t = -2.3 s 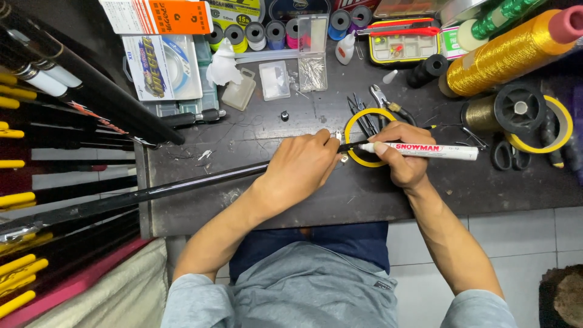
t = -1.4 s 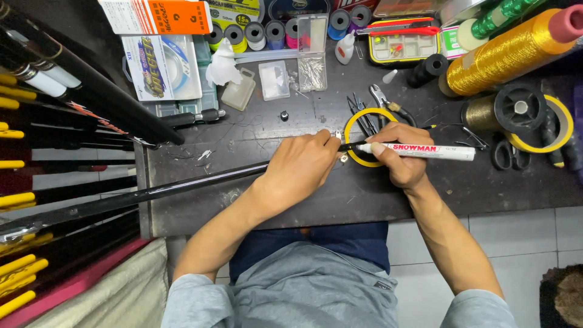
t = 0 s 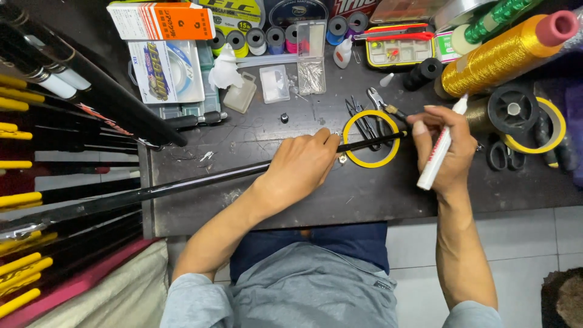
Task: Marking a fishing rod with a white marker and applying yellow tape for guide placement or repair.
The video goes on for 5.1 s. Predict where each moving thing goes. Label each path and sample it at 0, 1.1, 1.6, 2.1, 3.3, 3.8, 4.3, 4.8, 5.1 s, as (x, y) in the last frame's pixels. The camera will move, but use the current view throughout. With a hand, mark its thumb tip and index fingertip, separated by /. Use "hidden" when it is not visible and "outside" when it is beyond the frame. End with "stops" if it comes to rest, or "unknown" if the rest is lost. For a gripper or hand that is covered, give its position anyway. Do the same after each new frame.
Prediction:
black telescopic fishing rod: (220, 177) (220, 184) (217, 190) (216, 191) (223, 190) (224, 188) (228, 194) stops
white Snowman marker: (442, 146) (412, 164) (376, 180) (369, 184) (391, 184) (442, 171) (471, 179) (413, 189) (423, 185)
left hand: (329, 152)/(327, 152) (327, 169)/(334, 156) (326, 178)/(329, 159) (326, 179)/(329, 162) (336, 178)/(342, 166) (339, 173)/(333, 169) (341, 182)/(340, 175) stops
right hand: (415, 121)/(425, 109) (382, 156)/(400, 159) (345, 171)/(362, 174) (340, 176)/(354, 180) (359, 176)/(377, 178) (412, 162)/(432, 160) (440, 165)/(463, 163) (379, 180)/(391, 171) (396, 175)/(405, 168)

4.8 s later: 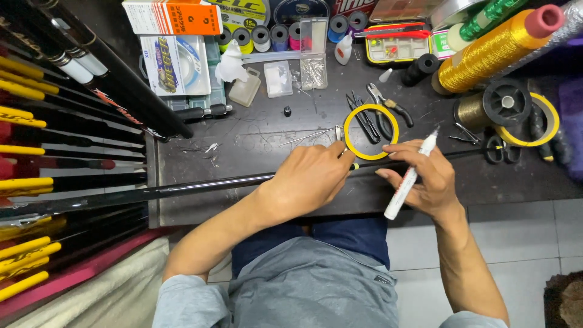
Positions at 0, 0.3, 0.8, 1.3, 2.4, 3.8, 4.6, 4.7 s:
black telescopic fishing rod: (233, 182) (232, 182) (233, 182) (233, 180) (236, 177) (245, 174) (241, 161) (241, 161)
white Snowman marker: (412, 175) (421, 173) (414, 173) (394, 177) (418, 166) (470, 190) (458, 167) (451, 165)
left hand: (339, 171)/(341, 164) (339, 171)/(342, 162) (342, 172)/(343, 162) (341, 170)/(343, 162) (340, 165)/(343, 161) (345, 157)/(343, 159) (349, 142)/(339, 143) (352, 143)/(338, 142)
right hand: (378, 168)/(390, 158) (395, 164)/(404, 157) (381, 165)/(393, 156) (365, 165)/(372, 162) (384, 158)/(393, 149) (460, 188)/(448, 146) (424, 150)/(414, 132) (411, 152)/(409, 132)

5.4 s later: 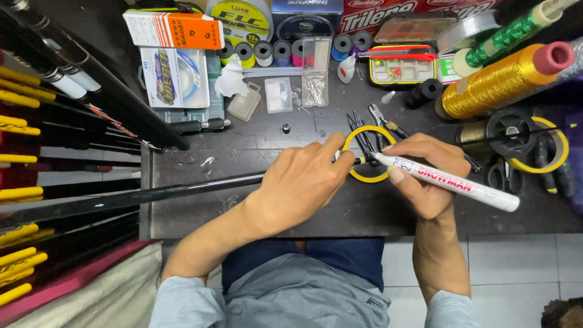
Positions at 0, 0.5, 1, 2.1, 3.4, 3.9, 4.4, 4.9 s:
left hand: (339, 168)/(341, 160) (342, 174)/(344, 156) (340, 181)/(340, 159) (338, 170)/(339, 165) stops
right hand: (388, 172)/(385, 151) (388, 171)/(384, 156) (390, 170)/(387, 153) (383, 169)/(381, 158) (385, 170)/(382, 163) stops

